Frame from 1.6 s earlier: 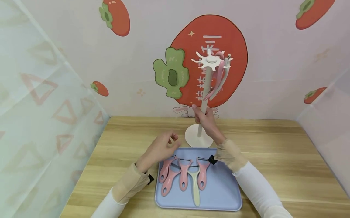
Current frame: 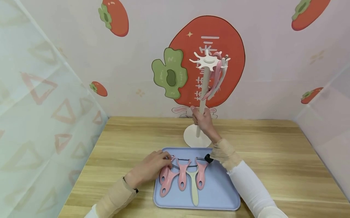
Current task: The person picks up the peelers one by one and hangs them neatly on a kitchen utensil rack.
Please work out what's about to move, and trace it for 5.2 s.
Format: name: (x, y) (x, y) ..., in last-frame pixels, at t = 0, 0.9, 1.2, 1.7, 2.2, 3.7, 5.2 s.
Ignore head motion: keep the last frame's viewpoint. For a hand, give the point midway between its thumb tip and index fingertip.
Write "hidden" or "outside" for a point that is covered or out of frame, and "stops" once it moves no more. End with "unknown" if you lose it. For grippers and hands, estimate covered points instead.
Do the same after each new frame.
pink peeler: (164, 171) (163, 169) (170, 164) (178, 149) (188, 129) (211, 86) (209, 86)
left hand: (166, 168) (161, 165) (166, 163) (176, 152) (186, 135) (207, 95) (203, 94)

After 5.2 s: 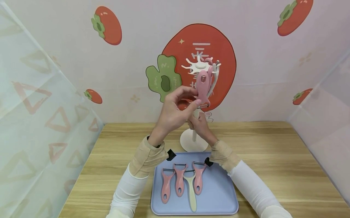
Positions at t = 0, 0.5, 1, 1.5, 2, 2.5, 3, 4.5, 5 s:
pink peeler: (166, 185) (166, 185) (166, 185) (166, 185) (166, 185) (166, 185) (166, 187) (172, 176) (176, 165)
left hand: (196, 98) (190, 106) (186, 125) (179, 146) (170, 170) (166, 177) (164, 184) (168, 177) (171, 169)

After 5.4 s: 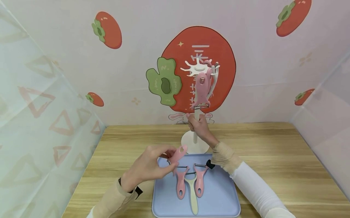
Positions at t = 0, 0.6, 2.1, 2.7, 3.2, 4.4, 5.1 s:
pink peeler: (177, 156) (174, 140) (175, 101) (180, 94) (183, 89) (187, 89) (189, 88)
left hand: (175, 161) (171, 144) (173, 104) (177, 98) (180, 92) stops

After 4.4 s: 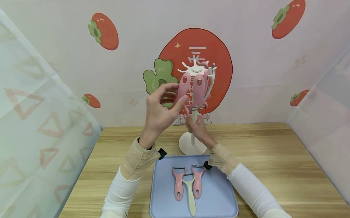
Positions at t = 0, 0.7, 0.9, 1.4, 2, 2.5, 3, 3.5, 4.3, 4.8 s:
left hand: (181, 93) (180, 93) (180, 93) (178, 100) (178, 122) (180, 143) (180, 159) (178, 173) (180, 182) (176, 180)

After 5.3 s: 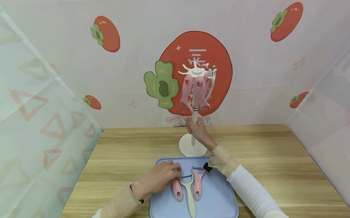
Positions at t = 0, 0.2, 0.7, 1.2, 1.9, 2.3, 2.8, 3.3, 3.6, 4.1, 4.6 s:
pink peeler: (177, 186) (177, 186) (181, 182) (181, 175) (177, 161) (174, 151) (172, 138) (169, 122) (168, 115) (165, 96) (165, 87)
left hand: (174, 180) (173, 180) (177, 181) (176, 177) (175, 164) (172, 152) (171, 140) (168, 124) (167, 117) (163, 100) (163, 92)

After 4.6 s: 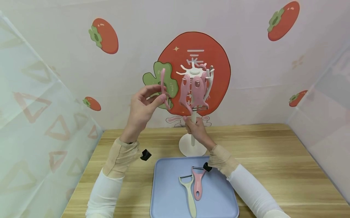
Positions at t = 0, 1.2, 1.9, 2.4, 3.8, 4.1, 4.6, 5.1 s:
pink peeler: (163, 87) (172, 85) (175, 87) (176, 87) stops
left hand: (161, 92) (169, 91) (171, 92) (171, 92) (177, 124) (182, 136) (184, 157) (188, 178)

